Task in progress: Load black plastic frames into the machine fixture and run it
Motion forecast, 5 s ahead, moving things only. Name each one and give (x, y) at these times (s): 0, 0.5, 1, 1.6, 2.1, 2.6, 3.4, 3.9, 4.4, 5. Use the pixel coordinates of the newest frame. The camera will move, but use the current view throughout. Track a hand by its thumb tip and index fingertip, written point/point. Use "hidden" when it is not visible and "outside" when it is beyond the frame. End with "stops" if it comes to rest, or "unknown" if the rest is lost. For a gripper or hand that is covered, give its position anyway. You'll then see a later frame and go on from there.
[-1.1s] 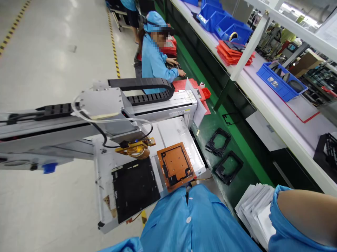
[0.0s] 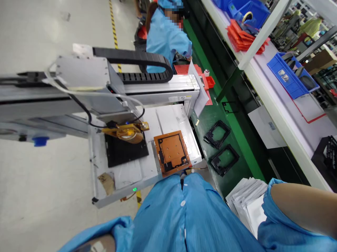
orange hinged fixture lid: (172, 153) (172, 153) (171, 154) (161, 149) (157, 146) (159, 145) (156, 145) (157, 144) (161, 143) (160, 154)
black plastic frame: (172, 153) (172, 153) (172, 153) (177, 155) (207, 151) (220, 160) (216, 167) (218, 163) (221, 158) (260, 164)

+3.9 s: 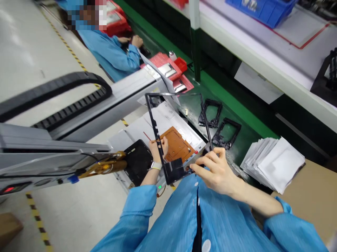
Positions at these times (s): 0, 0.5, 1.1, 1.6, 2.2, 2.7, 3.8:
orange hinged fixture lid: (151, 143) (154, 141) (156, 150) (155, 148) (157, 149) (158, 146) (174, 147)
black plastic frame: (178, 136) (195, 132) (261, 122) (256, 116) stops
black plastic frame: hidden hidden (226, 134) (227, 131) (173, 144) (174, 143) (174, 147)
left hand: (165, 138)/(167, 146) (169, 137)/(170, 146) (174, 148)/(172, 159) (173, 148)/(172, 159) (178, 153)/(178, 163) (180, 152)/(181, 160) (186, 169)/(188, 169)
right hand: (198, 166)/(189, 167) (205, 156)/(200, 155) (254, 128)/(254, 127) (223, 144)/(222, 143) (185, 157)/(185, 158) (187, 159)/(183, 158) (253, 126)/(252, 126)

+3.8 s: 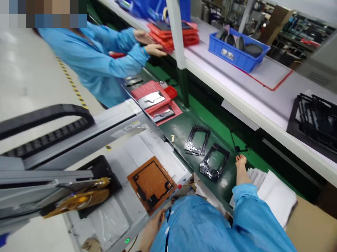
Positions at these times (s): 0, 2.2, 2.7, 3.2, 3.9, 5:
right hand: (241, 153)/(240, 152) (215, 193)/(219, 185) (215, 191)/(221, 183) (214, 192)/(221, 183) (217, 190)/(225, 181) (216, 189)/(226, 179)

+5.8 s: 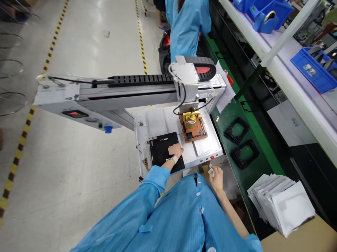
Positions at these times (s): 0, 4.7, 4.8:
black hinged fixture lid: (166, 153) (175, 149) (174, 149)
black plastic frame: (166, 153) (282, 153) (276, 150)
left hand: (181, 147)/(179, 149) (166, 156)/(165, 165) (166, 156)/(165, 165)
right hand: (213, 172)/(210, 168) (262, 158)/(264, 156) (250, 156)/(250, 156)

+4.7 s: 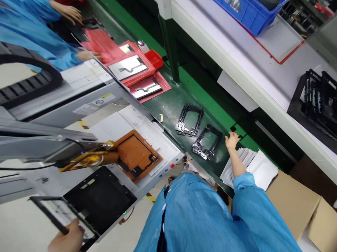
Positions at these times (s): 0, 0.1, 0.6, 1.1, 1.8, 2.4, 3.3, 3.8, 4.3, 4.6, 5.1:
black hinged fixture lid: (63, 218) (64, 218) (42, 234) outside outside (57, 221) (96, 208) stops
black plastic frame: (241, 127) (223, 113) stops
black plastic frame: (207, 142) (207, 142) (208, 141) (155, 163) (99, 200) stops
right hand: (227, 137)/(230, 133) (215, 141)/(216, 140) (204, 153)/(204, 152) (162, 185)/(159, 184) (122, 207)/(121, 206) (170, 192)/(167, 190) (214, 174)/(214, 172) (208, 168)/(211, 169) stops

